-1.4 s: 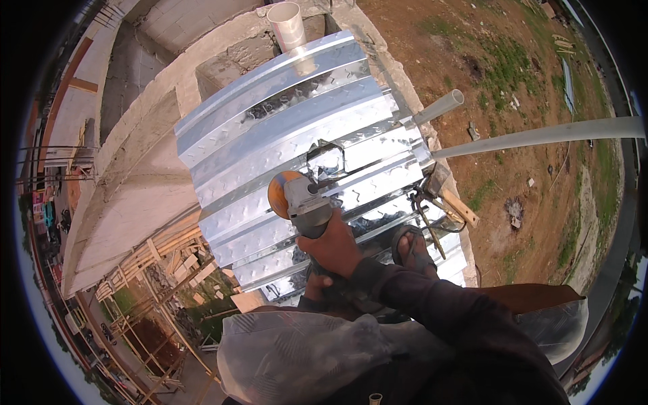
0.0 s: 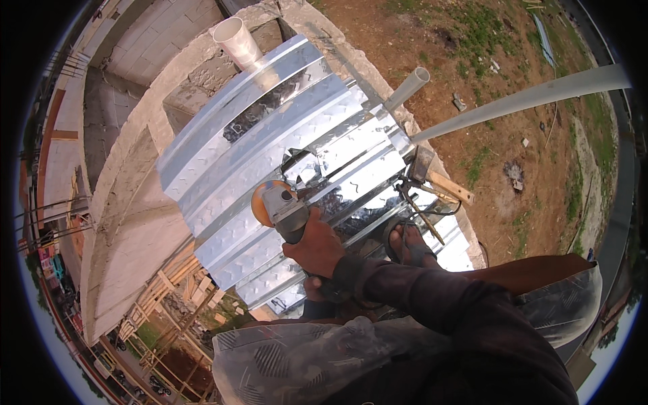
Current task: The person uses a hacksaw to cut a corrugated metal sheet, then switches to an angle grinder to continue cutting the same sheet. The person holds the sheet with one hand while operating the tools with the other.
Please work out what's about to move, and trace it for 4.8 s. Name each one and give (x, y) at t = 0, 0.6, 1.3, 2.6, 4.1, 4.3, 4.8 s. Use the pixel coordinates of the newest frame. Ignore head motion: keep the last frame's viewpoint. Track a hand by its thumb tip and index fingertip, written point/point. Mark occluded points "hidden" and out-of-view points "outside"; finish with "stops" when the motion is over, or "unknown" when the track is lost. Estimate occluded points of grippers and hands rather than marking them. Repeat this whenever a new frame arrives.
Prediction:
angle grinder with orange disc: (289, 220) (288, 218) (288, 217) (282, 210) (282, 202) (282, 200) (289, 193)
left hand: (314, 283)/(329, 253) (316, 283)/(329, 252) (316, 281)/(330, 250) (308, 273)/(323, 239) (309, 265)/(323, 236) (309, 261)/(323, 234) (313, 255)/(331, 229)
right hand: (290, 245)/(309, 219) (288, 246)/(311, 219) (289, 244)/(310, 217) (283, 236)/(302, 210) (282, 229)/(304, 202) (280, 227)/(302, 200) (287, 220)/(308, 192)

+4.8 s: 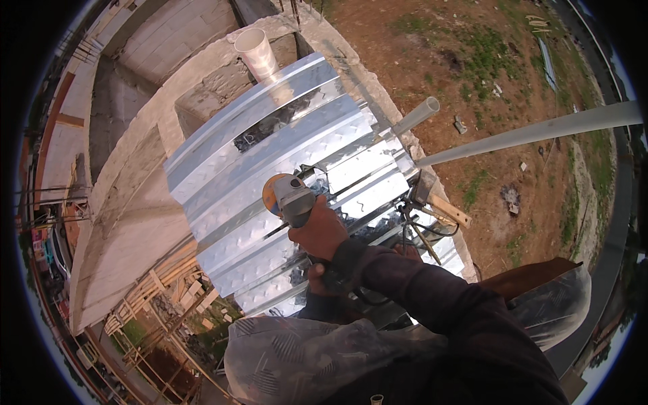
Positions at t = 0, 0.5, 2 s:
angle grinder with orange disc: (297, 207) (293, 199) (375, 142)
left hand: (315, 267)/(334, 244) (309, 265)/(332, 242) (402, 235)/(373, 193)
right hand: (294, 232)/(315, 207) (289, 227)/(313, 204) (375, 131)/(356, 137)

